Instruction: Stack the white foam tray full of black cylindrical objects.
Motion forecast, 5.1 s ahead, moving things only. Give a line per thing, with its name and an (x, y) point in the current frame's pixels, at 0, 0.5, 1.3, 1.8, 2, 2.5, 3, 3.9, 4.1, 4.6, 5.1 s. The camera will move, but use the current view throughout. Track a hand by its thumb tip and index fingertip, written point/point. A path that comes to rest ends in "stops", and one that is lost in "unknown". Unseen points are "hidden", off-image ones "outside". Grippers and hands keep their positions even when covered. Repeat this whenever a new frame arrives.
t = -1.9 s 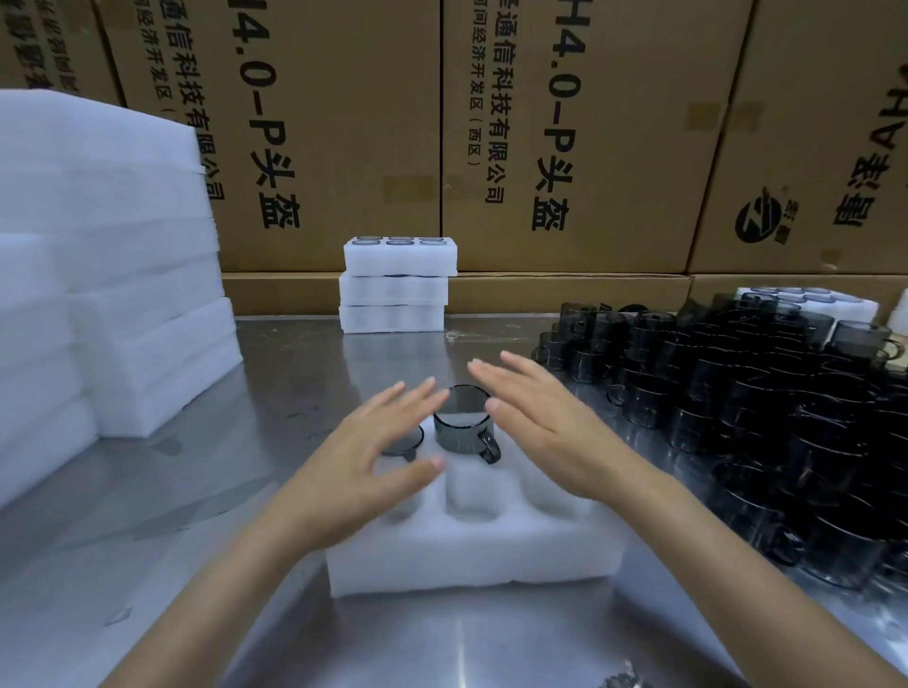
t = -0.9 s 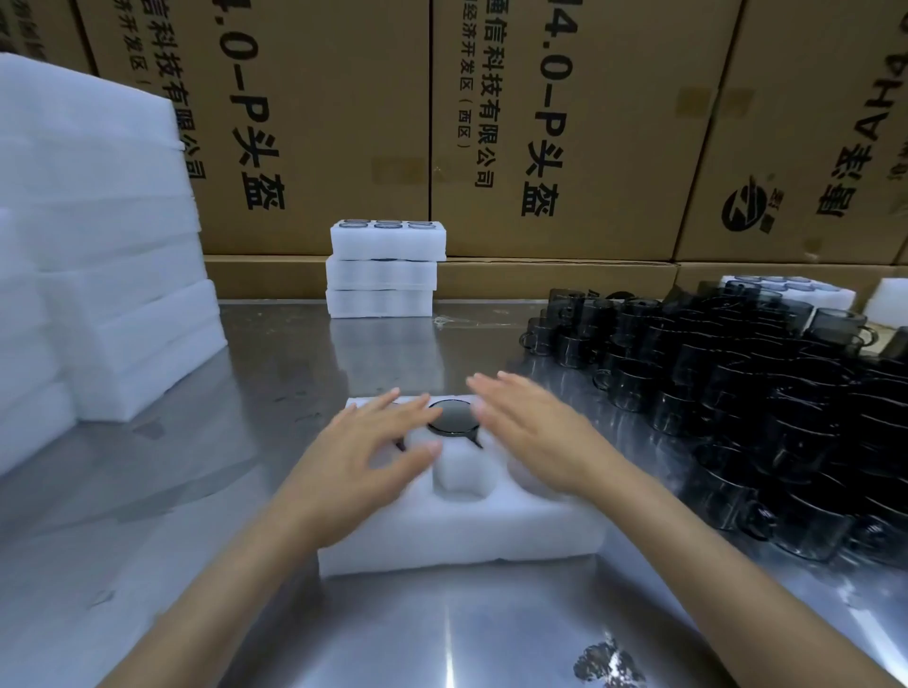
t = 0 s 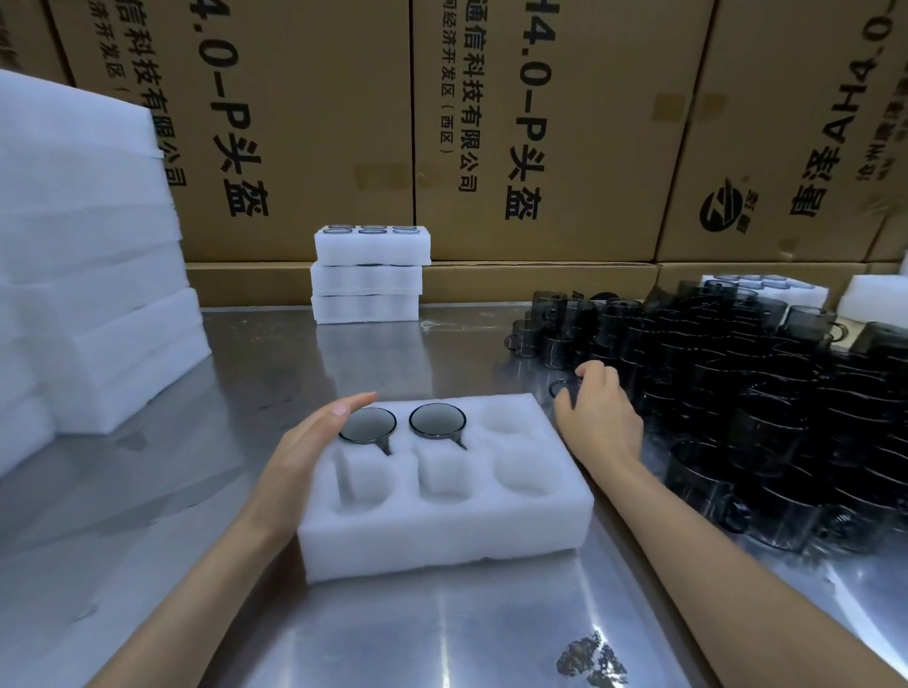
smoky black glass mug: (579, 389) (567, 389) (506, 401) (507, 405) (507, 405) (502, 418) stops
smoky black glass mug: hidden hidden hidden hidden hidden hidden hidden (612, 412) (480, 447) (384, 435) (350, 465)
left hand: (345, 403)/(378, 391) (349, 412)/(380, 393) (352, 413)/(382, 395) (358, 411)/(386, 391) (405, 407)/(425, 366) (503, 451)/(510, 404) (471, 444)/(476, 439) (375, 431)/(401, 435) (399, 454)/(396, 405) (422, 469)/(370, 390) (367, 499)/(344, 412)
right hand: (566, 386)/(579, 372) (545, 391)/(569, 364) (487, 418)/(483, 364) (499, 379)/(489, 346) (543, 363)/(519, 332) (521, 416)/(489, 396) (587, 413)/(574, 384) (630, 395)/(604, 371) (492, 435)/(454, 418) (378, 478)/(417, 379) (325, 489)/(349, 395)

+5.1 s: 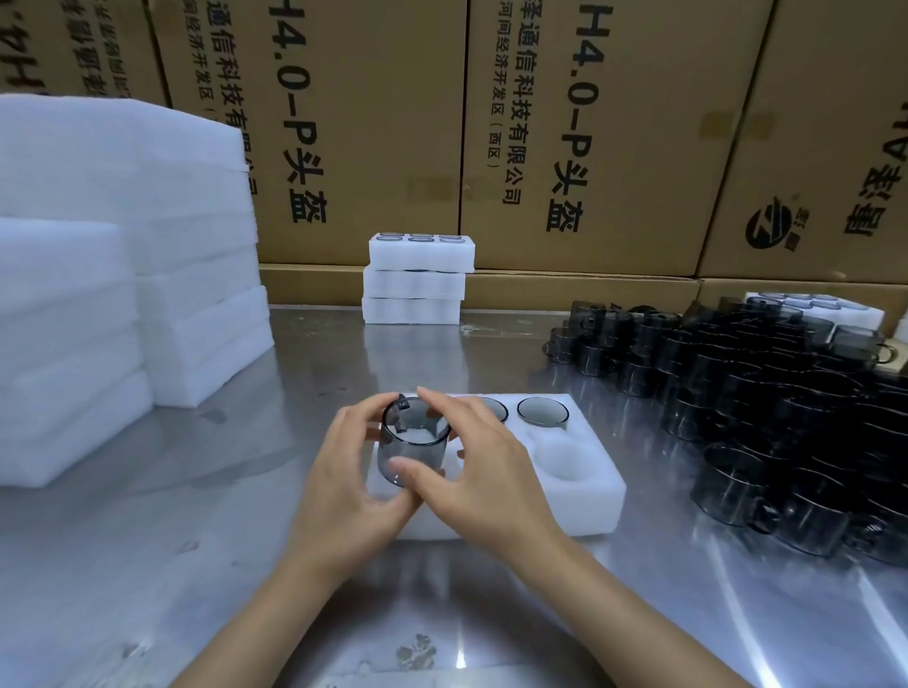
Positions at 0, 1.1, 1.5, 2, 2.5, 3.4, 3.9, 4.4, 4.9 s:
smoky black glass mug: (413, 440) (415, 449) (413, 464) (413, 453) stops
smoky black glass mug: (732, 484) (732, 484) (732, 484) (732, 484) (700, 471) (509, 423) (480, 441) (485, 450) (489, 459)
left hand: (426, 469)/(410, 394) (429, 494)/(409, 412) (415, 515)/(420, 439) (413, 515)/(416, 438) (425, 503)/(409, 484) (414, 500)/(403, 481) (419, 500)/(419, 460) (454, 539)/(465, 437) (450, 540)/(463, 459)
right hand: (391, 459)/(412, 381) (390, 452)/(408, 390) (410, 469)/(399, 424) (509, 420)/(494, 401) (648, 464)/(654, 420) (523, 434)/(520, 434) (471, 464)/(492, 453) (461, 476)/(469, 397) (474, 471)/(477, 420)

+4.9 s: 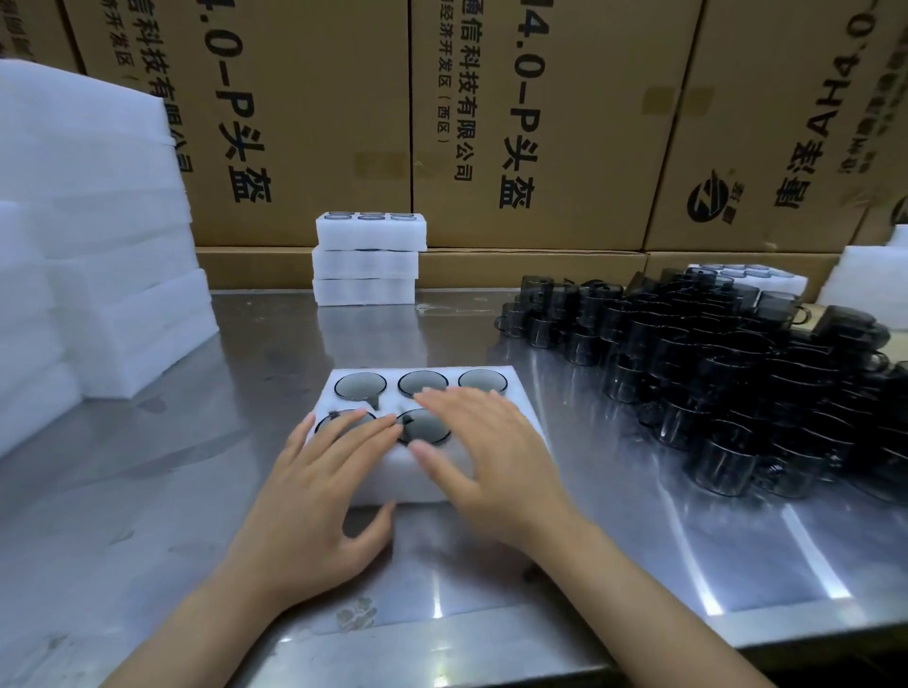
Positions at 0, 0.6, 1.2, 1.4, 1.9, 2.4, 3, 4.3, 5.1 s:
white foam tray: (428, 440) (429, 435) (427, 436) (426, 436) (425, 438) (422, 437) (422, 437) (427, 374) (369, 183)
smoky black glass mug: (423, 383) (423, 383) (423, 383) (423, 383) (423, 383) (423, 383) (423, 383) (419, 323) (376, 161)
smoky black glass mug: (482, 380) (482, 380) (482, 380) (482, 380) (482, 380) (482, 380) (482, 380) (476, 317) (409, 163)
smoky black glass mug: (345, 424) (345, 424) (345, 424) (345, 424) (345, 424) (345, 424) (345, 424) (349, 362) (329, 158)
smoky black glass mug: (424, 427) (424, 427) (424, 427) (424, 427) (424, 427) (424, 427) (424, 427) (420, 367) (367, 165)
smoky black glass mug: (725, 460) (683, 448) (587, 431) (552, 399) (493, 407) (493, 412) (501, 426) (485, 348) (397, 163)
left hand: (390, 507)/(404, 430) (385, 486)/(396, 432) (384, 488)/(397, 439) (385, 490)/(397, 445) (387, 490)/(399, 442) (435, 497)/(451, 414) (475, 507)/(484, 433) (343, 362)/(359, 342) (333, 321)/(337, 312)
right hand: (411, 440)/(416, 392) (603, 438)/(633, 401) (563, 432)/(577, 386) (534, 415)/(555, 333) (462, 416)/(465, 360) (466, 424)/(466, 370) (497, 411)/(468, 385) (518, 353)/(500, 337) (401, 172)/(418, 176)

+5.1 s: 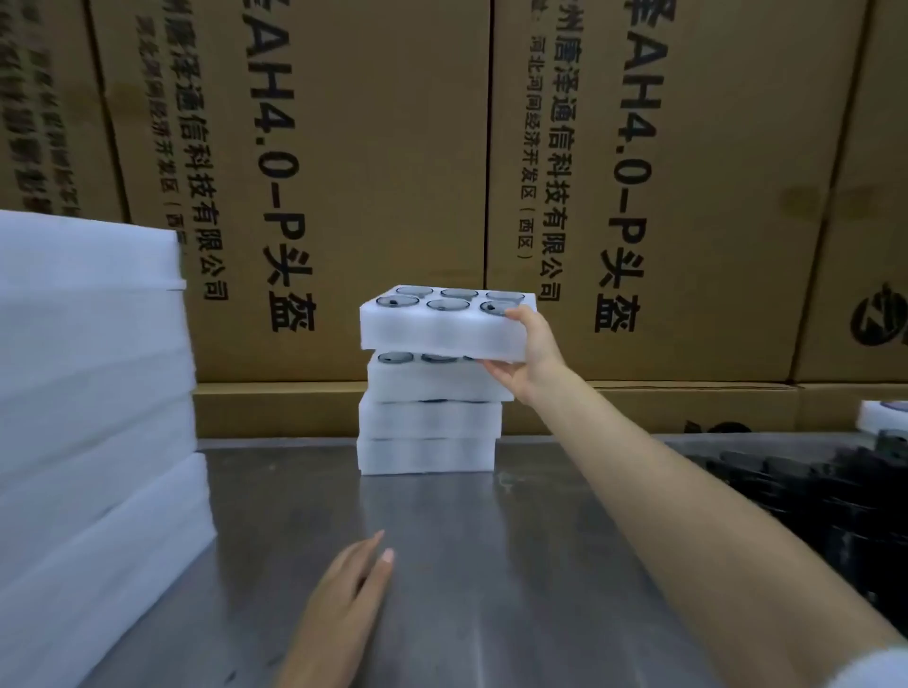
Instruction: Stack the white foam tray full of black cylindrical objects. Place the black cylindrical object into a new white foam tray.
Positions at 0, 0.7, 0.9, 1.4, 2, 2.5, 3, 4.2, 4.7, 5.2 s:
white foam tray: (447, 323) (440, 338) (439, 338) (436, 339) (429, 341) (423, 343) (430, 342) stops
smoky black glass mug: (458, 294) (439, 316) hidden hidden hidden hidden hidden hidden hidden hidden
smoky black glass mug: (505, 296) (480, 317) hidden hidden hidden hidden hidden hidden hidden hidden
smoky black glass mug: (397, 301) (395, 323) hidden hidden hidden hidden hidden hidden hidden hidden
smoky black glass mug: (448, 304) (437, 320) hidden hidden hidden hidden hidden hidden hidden hidden
smoky black glass mug: (499, 306) (483, 319) hidden hidden hidden hidden hidden hidden hidden hidden
left hand: (388, 554)/(394, 528) (367, 535)/(388, 525) (352, 495)/(339, 468) (394, 468)/(369, 425) (393, 472)/(382, 442) (386, 479)/(382, 438) (381, 514)/(369, 474) outside/(171, 638) outside outside
right hand: (496, 311)/(512, 310) (492, 326)/(526, 356) (488, 379)/(506, 384) (475, 409)/(505, 387) (479, 410)/(501, 389) (476, 455)/(474, 418) (481, 479)/(514, 447) outside outside outside

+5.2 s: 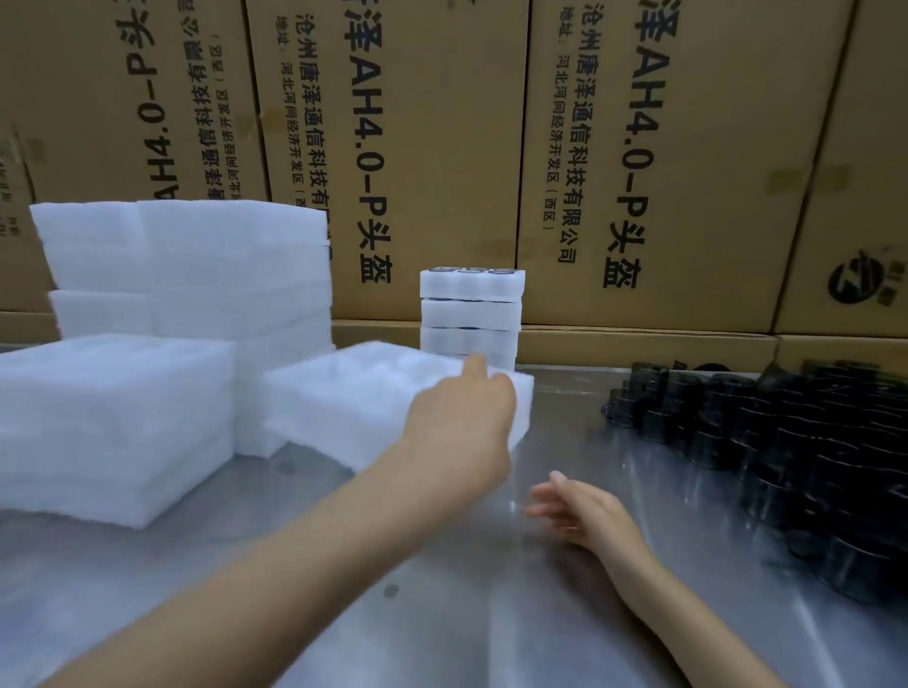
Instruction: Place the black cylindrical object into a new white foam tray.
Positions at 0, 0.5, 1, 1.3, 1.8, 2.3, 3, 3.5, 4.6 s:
white foam tray: (390, 401) (545, 488) (548, 521) (545, 521) (547, 522) (549, 521) (579, 525) (560, 523) (563, 523)
smoky black glass mug: hidden hidden hidden hidden (844, 489) (876, 483) (538, 477) (493, 482) (485, 444)
left hand: (492, 426)/(489, 399) (609, 489)/(603, 472) (461, 476)/(462, 456) (457, 482)/(462, 462) (459, 480)/(465, 460) (461, 481)/(465, 464) (555, 513)/(542, 443) (525, 489)/(511, 447) (469, 422)/(475, 397)
right hand: (545, 475)/(530, 494) (619, 460)/(609, 466) (645, 455)/(638, 483) (731, 469)/(738, 444) (797, 500)/(822, 470) (850, 489)/(872, 425) (522, 483)/(522, 453) (572, 482)/(576, 478) (504, 440)/(500, 427)

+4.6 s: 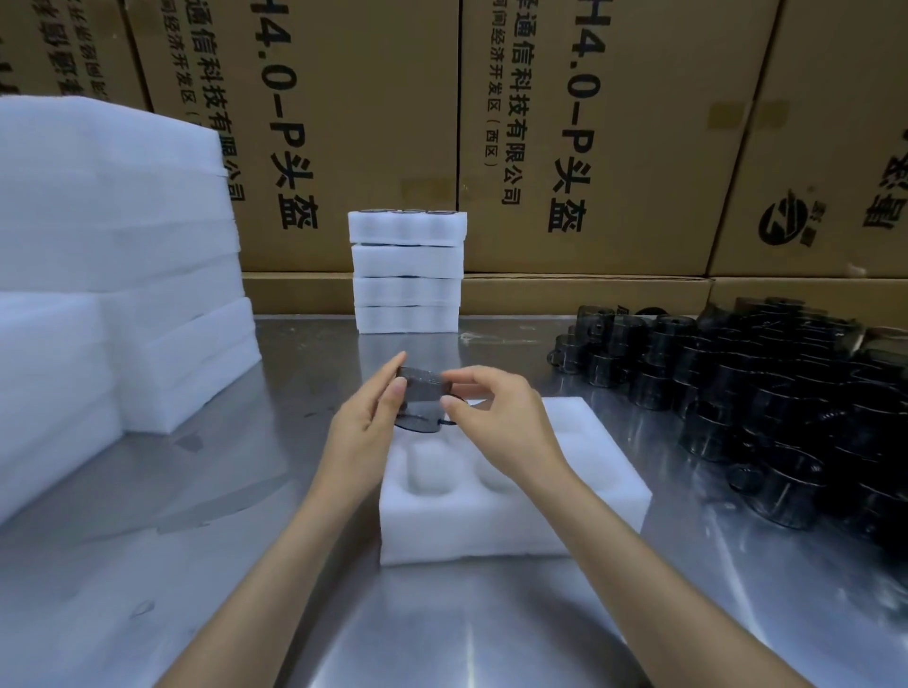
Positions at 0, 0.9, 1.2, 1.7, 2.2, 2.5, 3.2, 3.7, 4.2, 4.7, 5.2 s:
smoky black glass mug: (421, 400) (433, 409) (421, 410) (427, 420) stops
smoky black glass mug: hidden hidden hidden hidden (752, 396) (771, 407) (551, 389) (491, 402) (491, 404) stops
left hand: (401, 377)/(408, 348) (407, 397)/(406, 356) (387, 420)/(422, 383) (401, 430)/(429, 417) (374, 414)/(406, 408) (374, 415)/(407, 409) (385, 412)/(417, 409) (388, 409)/(417, 407) (435, 410)/(453, 393) (442, 418)/(458, 401) (451, 415)/(461, 380)
right hand: (442, 395)/(438, 381) (474, 369)/(451, 347) (441, 414)/(430, 370) (438, 413)/(435, 411) (726, 394)/(736, 365) (755, 410)/(770, 385) (524, 353)/(558, 381) (461, 382)/(481, 390) (455, 392)/(480, 402) (460, 380)/(484, 398) (499, 346)/(494, 373)

